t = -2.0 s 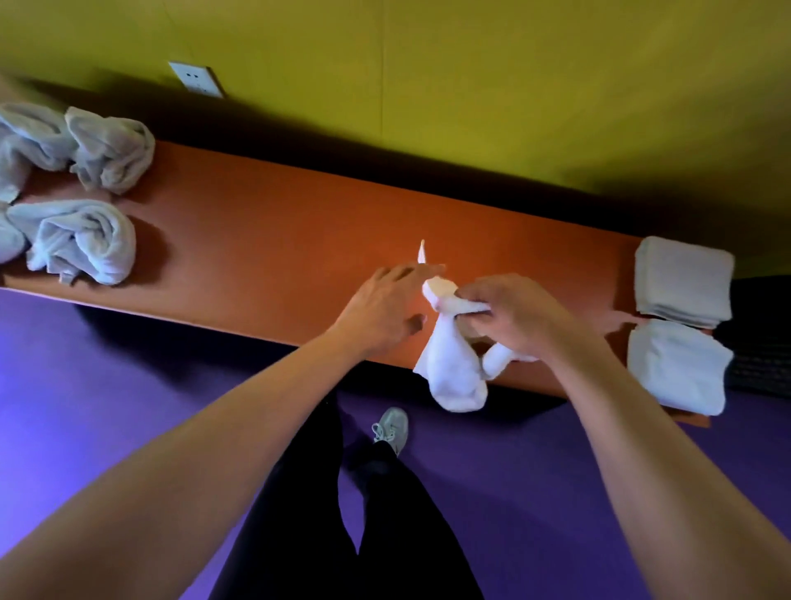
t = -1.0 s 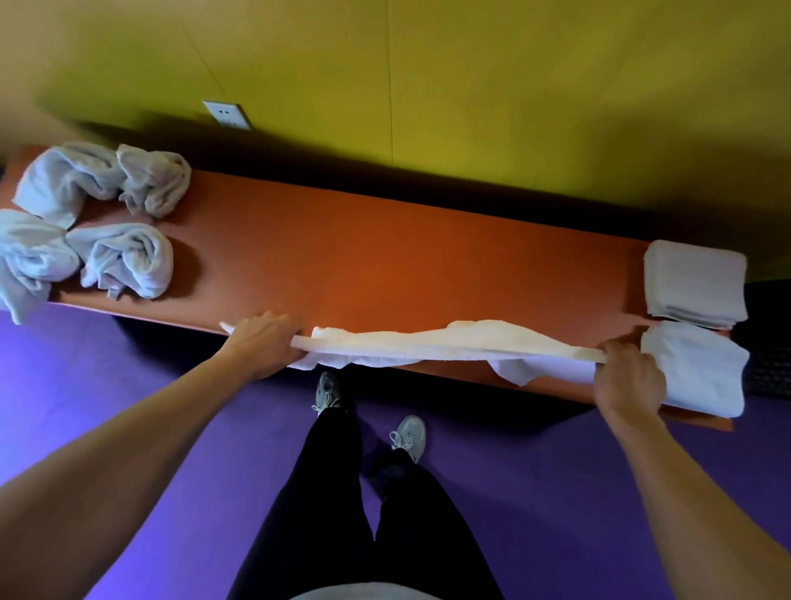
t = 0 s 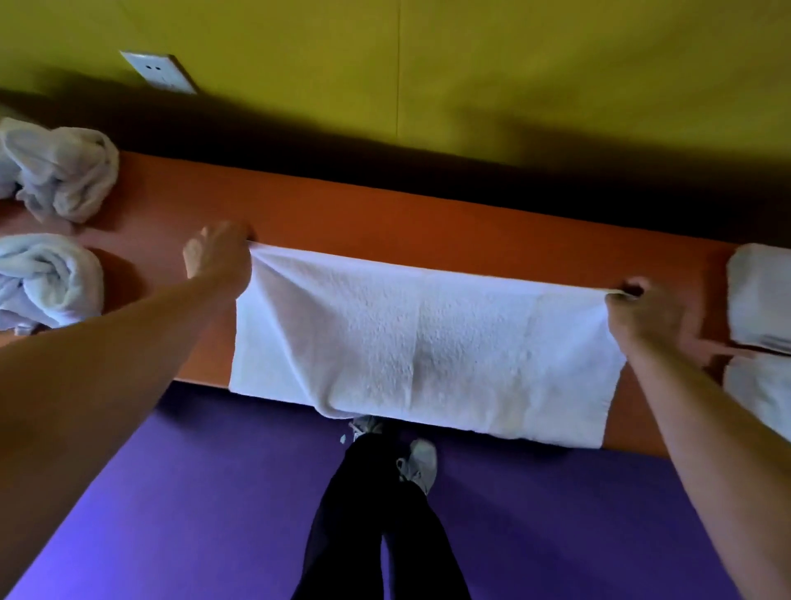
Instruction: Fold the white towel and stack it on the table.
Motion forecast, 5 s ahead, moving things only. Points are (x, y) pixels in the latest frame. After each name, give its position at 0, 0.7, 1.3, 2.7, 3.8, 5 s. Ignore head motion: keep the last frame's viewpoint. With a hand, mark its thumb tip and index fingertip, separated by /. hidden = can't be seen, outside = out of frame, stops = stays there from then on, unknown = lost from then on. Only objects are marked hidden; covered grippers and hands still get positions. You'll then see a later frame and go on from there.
white terry towel: (420, 346) (417, 295) (414, 296) (370, 289) (347, 290) (351, 331)
left hand: (229, 247)/(252, 242) (304, 202)/(295, 167) (466, 417)/(475, 383) (397, 348)/(396, 378) (224, 361)/(215, 381) (242, 427)/(228, 411)
right hand: (616, 296)/(619, 284) (578, 224)/(591, 205) (582, 277)/(589, 255) (463, 160)/(452, 167) (330, 268)/(339, 259) (434, 390)/(445, 385)

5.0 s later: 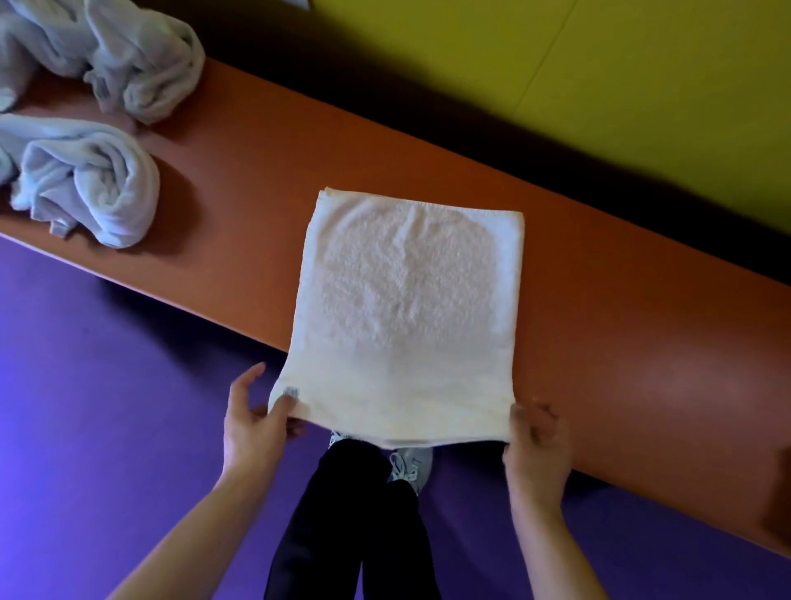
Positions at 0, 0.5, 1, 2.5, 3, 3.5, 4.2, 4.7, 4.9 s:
white terry towel: (408, 315) (412, 276) (413, 275) (427, 320) (424, 329) (414, 319) (451, 325) (608, 349) (673, 378)
left hand: (289, 395)/(275, 373) (308, 211)/(307, 217) (390, 236)/(389, 210) (393, 393)/(398, 377) (382, 296)/(375, 317) (373, 265)/(356, 273) (422, 305)/(407, 281) (648, 326)/(625, 304) (755, 368)/(729, 343)
right hand: (515, 405)/(526, 402) (536, 250)/(531, 236) (492, 235)/(517, 199) (497, 384)/(485, 376) (490, 354)/(487, 337) (480, 286)/(487, 291) (524, 326)/(526, 322) (787, 401)/(781, 398) outside

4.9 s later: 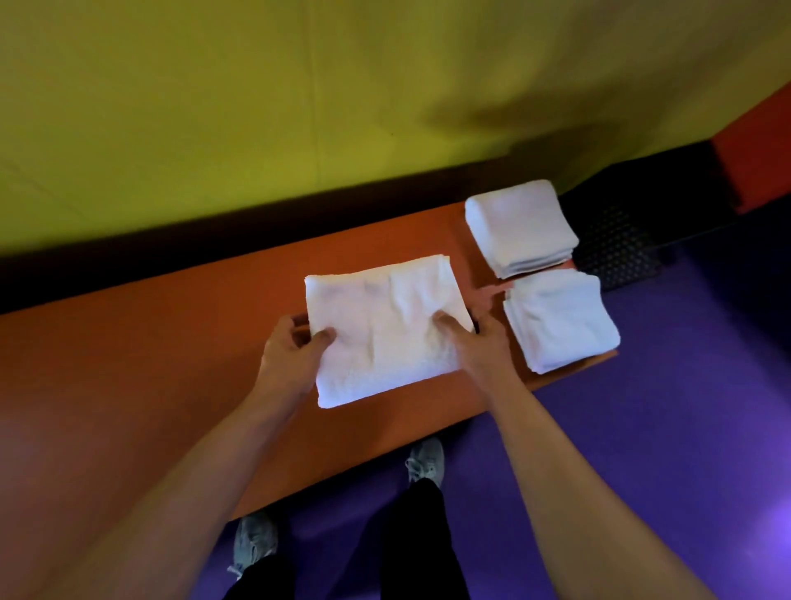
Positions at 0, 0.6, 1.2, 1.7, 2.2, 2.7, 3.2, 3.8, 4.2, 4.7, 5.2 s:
white terry towel: (386, 329) (504, 244) (500, 236) (526, 226) stops
left hand: (328, 325)/(314, 315) (506, 238)/(491, 215) (508, 255)/(513, 220) (482, 247)/(473, 217) (310, 290)/(296, 257) outside outside outside outside outside outside
right hand: (437, 314)/(440, 308) (584, 212)/(584, 215) (563, 234)/(564, 220) (507, 234)/(505, 207) (359, 256)/(349, 228) (63, 359)/(50, 326) outside outside outside outside outside

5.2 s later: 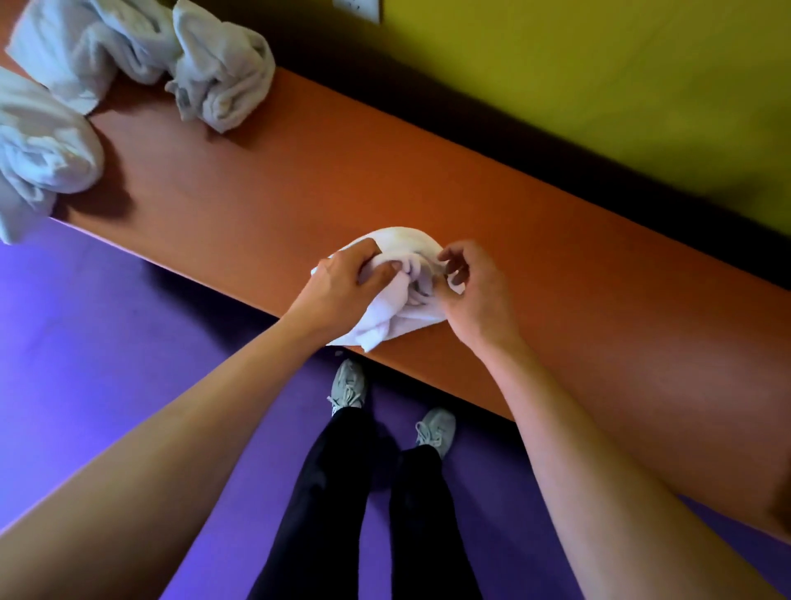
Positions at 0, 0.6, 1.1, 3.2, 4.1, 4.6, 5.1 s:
white hand towel: (393, 285) (488, 313) (561, 320) (494, 295) (494, 296) (498, 310) (531, 273)
left hand: (393, 263)/(372, 279) (481, 284)/(475, 275) (469, 291)/(450, 276) (414, 149)/(392, 134) (355, 331)/(317, 321) (337, 329)/(323, 341) (352, 220)/(358, 213)
right hand: (428, 276)/(437, 264) (614, 263)/(595, 243) (694, 327)/(690, 304) (687, 256)/(702, 248) (576, 414)/(574, 420) (624, 482)/(617, 477) (705, 341)/(704, 333)

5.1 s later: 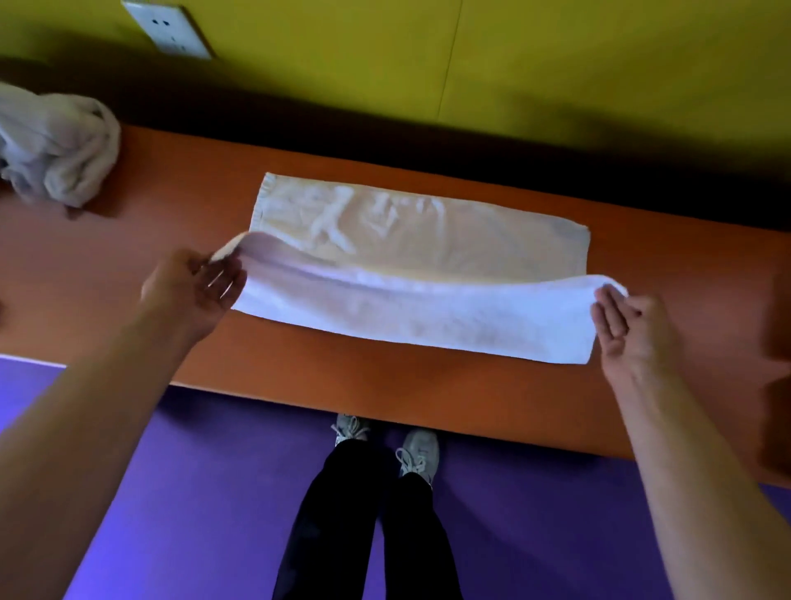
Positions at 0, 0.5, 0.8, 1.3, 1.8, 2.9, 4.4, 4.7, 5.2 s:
white hand towel: (418, 275) (414, 256) (418, 254) (412, 263) (409, 257) (336, 238) (333, 248) (369, 276) (374, 288)
left hand: (209, 268)/(216, 259) (252, 185)/(246, 191) (269, 202)/(249, 181) (364, 290)/(363, 247) (540, 361)/(557, 327) (346, 245)/(353, 269) (374, 369)/(373, 316) (333, 384)/(346, 346) (332, 361)/(339, 345)
right hand: (619, 301)/(615, 292) (591, 232)/(599, 227) (579, 238)/(604, 227) (555, 279)/(581, 296) (575, 243)/(581, 250) (389, 169)/(388, 164) (417, 283)/(400, 237) (429, 364)/(423, 318) (436, 376)/(433, 350)

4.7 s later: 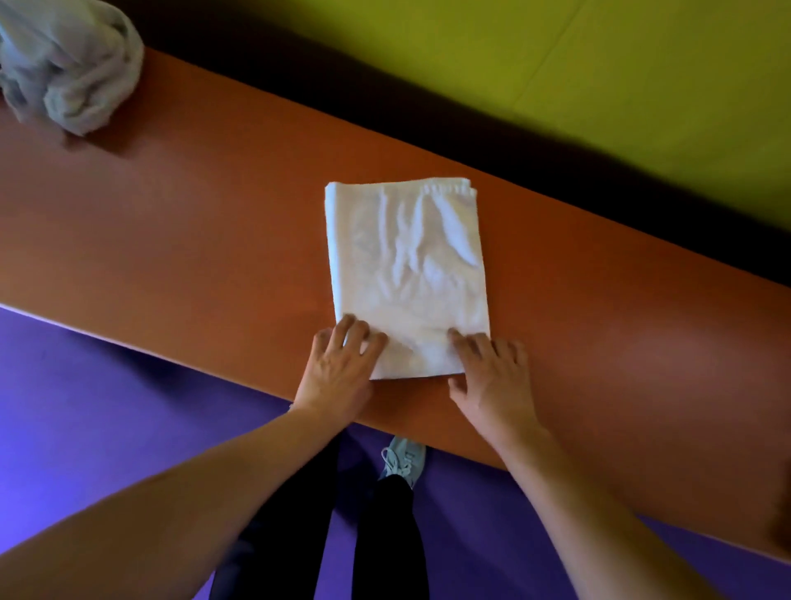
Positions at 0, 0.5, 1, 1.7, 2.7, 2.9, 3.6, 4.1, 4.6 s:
white hand towel: (408, 275) (416, 291) (400, 334) (395, 323) (695, 540) (778, 568) outside outside outside
left hand: (351, 388)/(370, 348) (361, 367)/(368, 349) (338, 302)/(324, 305) (342, 315)/(314, 310) (651, 513)/(626, 487) (729, 529)/(712, 515) outside outside outside
right hand: (457, 382)/(460, 332) (464, 397)/(467, 370) (469, 335)/(469, 342) (446, 326)/(459, 338) (771, 590)/(765, 573) outside outside outside outside

